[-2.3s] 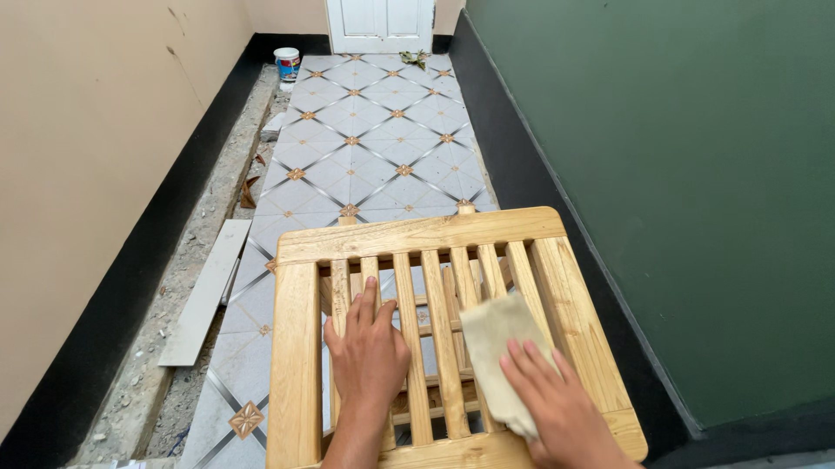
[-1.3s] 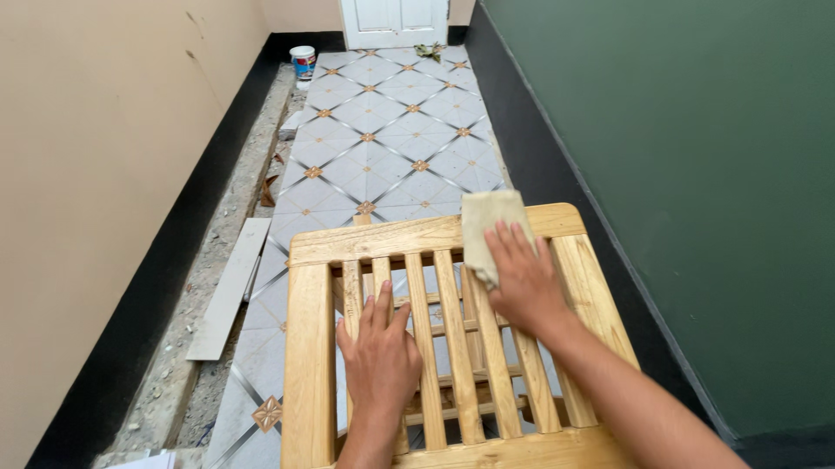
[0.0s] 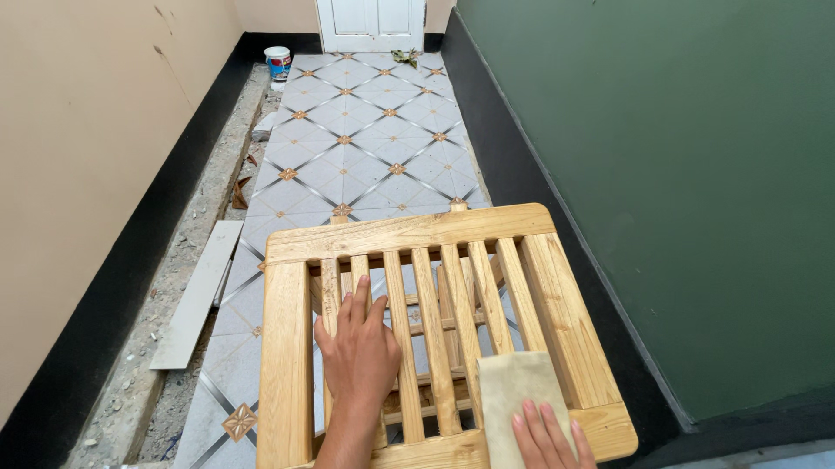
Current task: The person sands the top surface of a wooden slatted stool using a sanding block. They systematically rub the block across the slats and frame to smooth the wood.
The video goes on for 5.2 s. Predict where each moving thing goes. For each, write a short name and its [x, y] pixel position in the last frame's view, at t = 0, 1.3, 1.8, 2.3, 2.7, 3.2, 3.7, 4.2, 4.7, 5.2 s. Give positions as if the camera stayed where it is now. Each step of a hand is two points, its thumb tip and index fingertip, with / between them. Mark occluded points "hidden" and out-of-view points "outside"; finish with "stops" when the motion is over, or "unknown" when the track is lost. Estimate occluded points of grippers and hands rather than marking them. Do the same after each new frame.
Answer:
beige folded cloth: [524, 414] [446, 216] [470, 359] [491, 411] [468, 298] [456, 232] [482, 415] [448, 404] [416, 265] [437, 402]
right hand: [520, 451]/[521, 415] [435, 249]/[438, 203] [491, 413]/[468, 356] [490, 455]/[487, 410] [471, 348]/[458, 281] [463, 280]/[450, 223] [485, 467]/[481, 424] [450, 440]/[444, 402] [416, 315]/[409, 257] [442, 439]/[437, 405]

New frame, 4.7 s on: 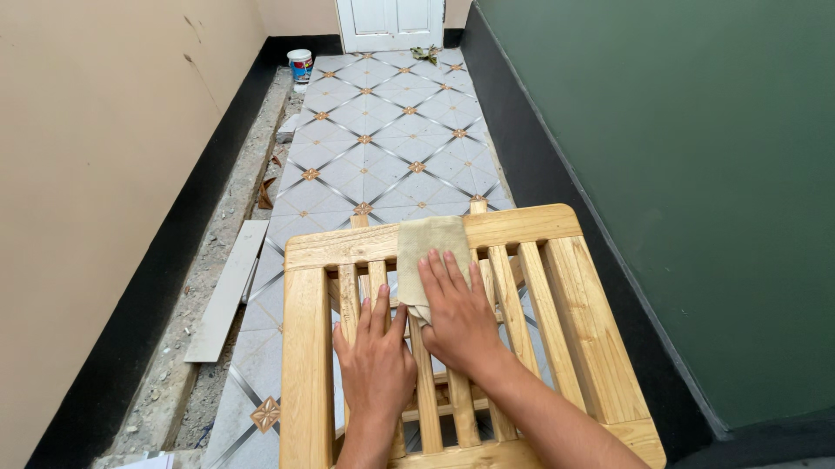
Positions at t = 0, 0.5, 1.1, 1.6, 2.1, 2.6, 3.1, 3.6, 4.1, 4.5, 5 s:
beige folded cloth: [434, 267] [458, 407] [428, 260] [458, 435] [442, 225] [426, 275] [402, 272] [407, 320] [450, 450] [517, 445] [615, 304]
left hand: [396, 344]/[398, 306] [386, 329]/[382, 299] [364, 335]/[353, 306] [369, 336]/[360, 305] [390, 330]/[375, 302] [392, 335]/[374, 301] [391, 337]/[374, 306] [355, 328]/[351, 304] [387, 331]/[370, 305] [412, 340]/[401, 306] [468, 367]/[450, 317]
right hand: [435, 319]/[427, 260] [463, 444]/[458, 410] [426, 307]/[420, 257] outside/[462, 455] [452, 265]/[437, 213] [453, 322]/[425, 273] [432, 307]/[408, 267] [437, 378]/[408, 321] [473, 448]/[460, 428] outside/[533, 458] [642, 374]/[622, 302]

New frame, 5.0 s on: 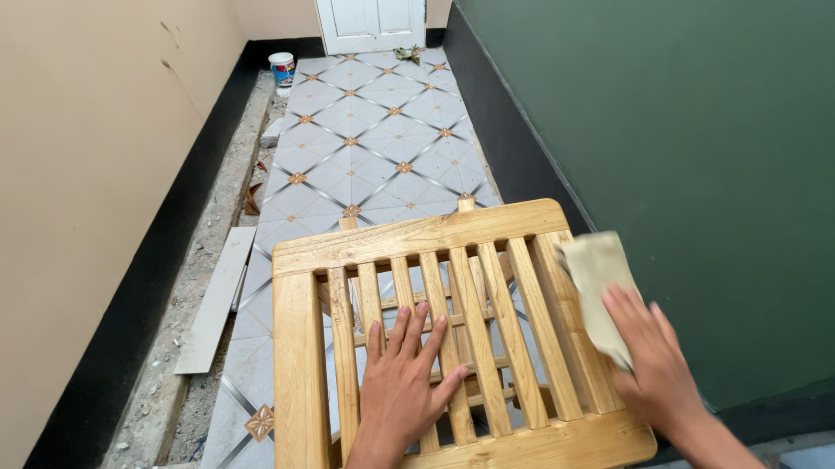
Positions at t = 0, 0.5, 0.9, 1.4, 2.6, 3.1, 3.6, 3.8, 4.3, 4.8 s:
beige folded cloth: [605, 297] [561, 266] [617, 433] [565, 252] [415, 318] [405, 315] [351, 306] [355, 302] [366, 248] [393, 256]
left hand: [460, 366]/[441, 316] [443, 357]/[444, 321] [465, 363]/[441, 318] [476, 380]/[453, 320] [421, 342]/[406, 315] [463, 305]/[413, 265] [373, 329]/[385, 263] [375, 306]/[388, 259] [430, 260]/[410, 220] [458, 257]/[432, 213]
right hand: [634, 366]/[611, 295] [586, 324]/[558, 263] outside/[616, 446] [570, 301]/[562, 241] [482, 349]/[477, 300] [500, 353]/[517, 315] stops

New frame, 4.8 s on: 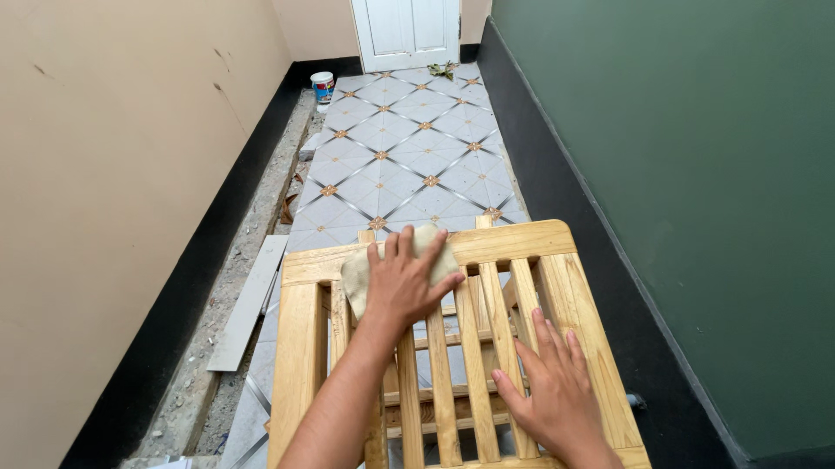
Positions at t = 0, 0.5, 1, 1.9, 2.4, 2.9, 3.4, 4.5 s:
beige folded cloth: [397, 271] [403, 286] [405, 272] [302, 282] [415, 281] [398, 275] [389, 282] [387, 281]
left hand: [459, 274]/[437, 230] [464, 291]/[436, 241] [462, 258]/[429, 221] [353, 248]/[314, 232] [470, 275]/[441, 231] [438, 274]/[423, 244] [417, 266]/[396, 229] [440, 284]/[430, 238]

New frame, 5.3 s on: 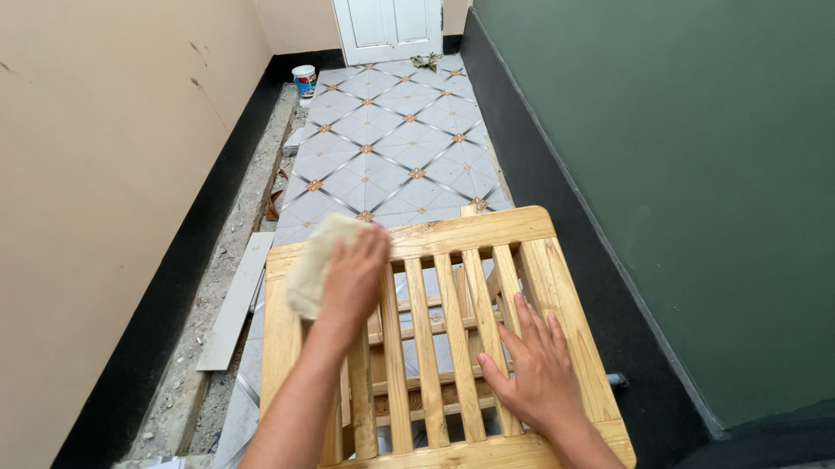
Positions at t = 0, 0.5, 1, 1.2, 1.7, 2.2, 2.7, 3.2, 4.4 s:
beige folded cloth: [329, 267] [291, 292] [258, 347] [252, 349] [267, 450] [273, 451] [279, 448] [281, 445] [380, 452]
left hand: [358, 274]/[392, 233] [326, 297]/[340, 244] [291, 350]/[307, 285] [290, 358]/[310, 289] [319, 439]/[314, 412] [331, 445]/[318, 423] [314, 443]/[286, 418] [271, 411]/[251, 421] [373, 464]/[355, 427]

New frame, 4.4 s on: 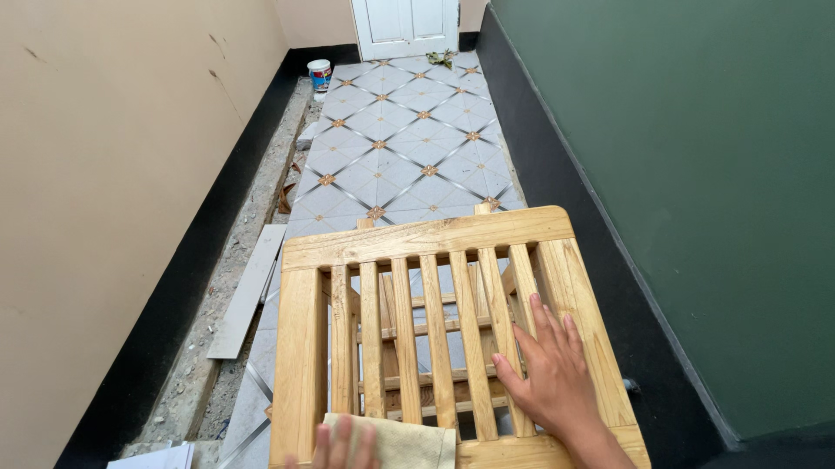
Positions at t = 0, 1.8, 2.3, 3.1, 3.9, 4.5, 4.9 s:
beige folded cloth: [388, 446] [372, 449] [374, 445] [387, 411] [323, 387] [349, 357] [313, 337]
left hand: [381, 457]/[364, 420] [388, 460]/[385, 443] [388, 451]/[391, 435] [413, 447]/[397, 386] [340, 425]/[351, 358] [359, 406]/[366, 334] [325, 380]/[341, 316]

